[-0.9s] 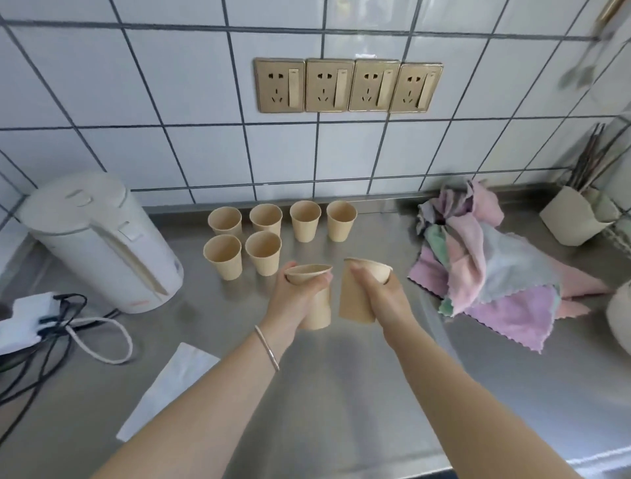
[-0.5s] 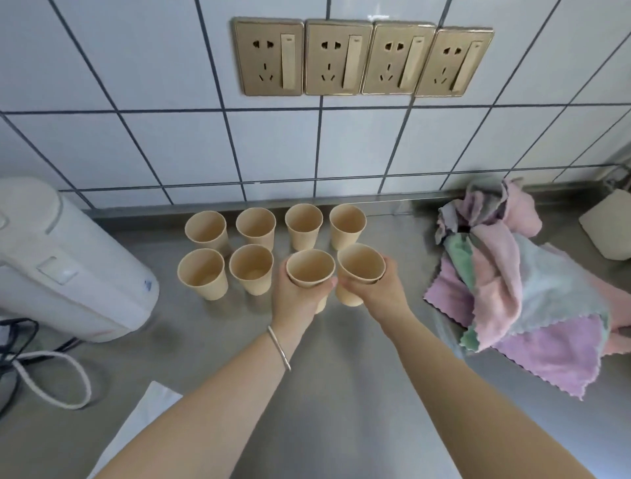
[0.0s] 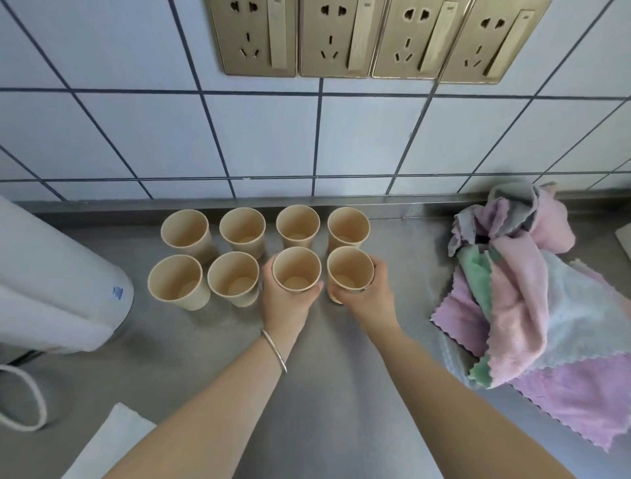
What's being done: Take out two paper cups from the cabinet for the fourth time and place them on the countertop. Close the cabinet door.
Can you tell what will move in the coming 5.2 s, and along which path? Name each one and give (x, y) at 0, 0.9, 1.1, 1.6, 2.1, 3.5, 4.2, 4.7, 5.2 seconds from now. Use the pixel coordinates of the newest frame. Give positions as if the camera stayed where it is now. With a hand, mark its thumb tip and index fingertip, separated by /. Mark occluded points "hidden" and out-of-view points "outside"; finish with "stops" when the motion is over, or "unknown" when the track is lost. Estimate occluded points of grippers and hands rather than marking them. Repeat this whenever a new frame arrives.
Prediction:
left hand: (322, 285)/(283, 258) (321, 333)/(298, 313) (348, 359)/(334, 334) outside unknown
right hand: (331, 285)/(357, 260) (362, 329)/(384, 308) (386, 362)/(405, 342) outside unknown

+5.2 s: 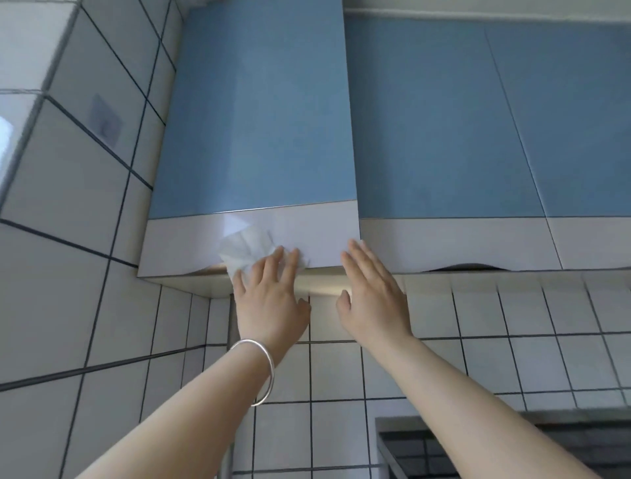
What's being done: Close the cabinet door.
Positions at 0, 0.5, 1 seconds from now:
blue cabinet door: (256, 133) (259, 159) (258, 168)
crumpled white tissue: (248, 252) (261, 260) (258, 258)
left hand: (303, 295)/(296, 244) (300, 303)/(300, 255) (292, 313)/(294, 268)
right hand: (348, 297)/(346, 262) (339, 292)/(343, 256) (339, 311)/(339, 266)

